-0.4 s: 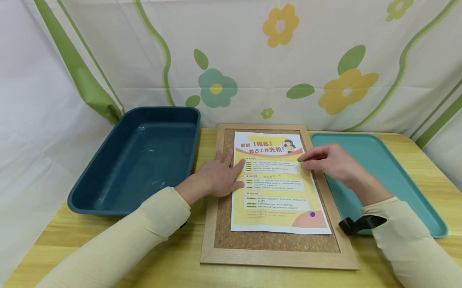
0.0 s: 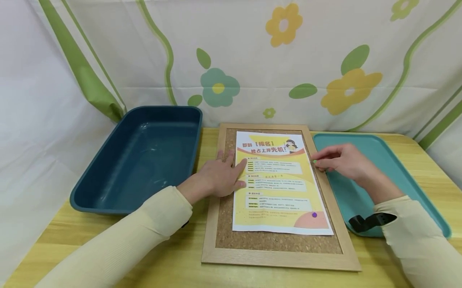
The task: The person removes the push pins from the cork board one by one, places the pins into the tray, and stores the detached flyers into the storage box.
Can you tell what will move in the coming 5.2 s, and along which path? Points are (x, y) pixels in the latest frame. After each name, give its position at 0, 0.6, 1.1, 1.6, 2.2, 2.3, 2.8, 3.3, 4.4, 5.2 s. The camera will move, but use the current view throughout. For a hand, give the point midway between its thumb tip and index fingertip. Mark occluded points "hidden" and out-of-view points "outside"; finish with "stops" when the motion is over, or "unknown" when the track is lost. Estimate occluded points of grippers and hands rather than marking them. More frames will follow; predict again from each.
green push pin: (315, 162) (324, 161) (330, 158) (334, 158) (332, 158) (332, 158) (331, 159) (331, 160) hidden (332, 158)
right hand: (314, 161) (326, 158) (333, 157) (336, 158) (336, 158) (336, 158) (335, 159) (335, 160) (323, 172) (314, 206)

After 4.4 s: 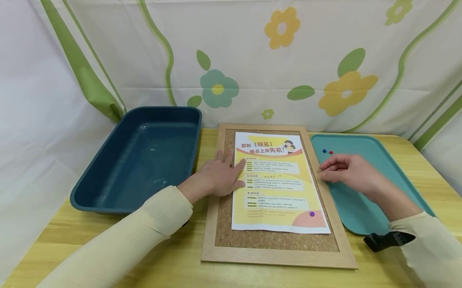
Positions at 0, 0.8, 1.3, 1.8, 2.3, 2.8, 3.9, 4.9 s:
right hand: (321, 172) (311, 205) (312, 215) (312, 218) (313, 219) (313, 220) (311, 213) (310, 199)

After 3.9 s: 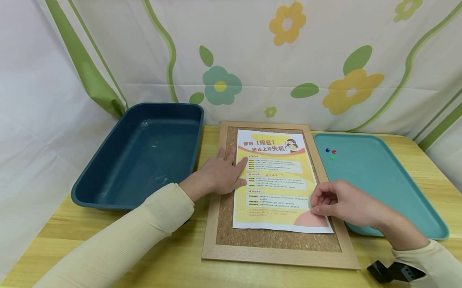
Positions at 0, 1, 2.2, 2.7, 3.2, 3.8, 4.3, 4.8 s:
right hand: (313, 213) (312, 199) (315, 176) (323, 167) (331, 164) (336, 161) stops

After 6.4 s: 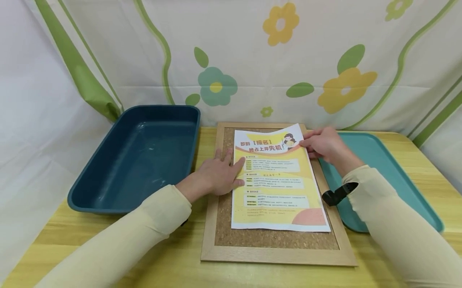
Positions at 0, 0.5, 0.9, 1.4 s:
yellow printed flyer: (274, 175) (280, 165) (273, 150) (270, 151)
right hand: (301, 139) (308, 132) (305, 123) (307, 124)

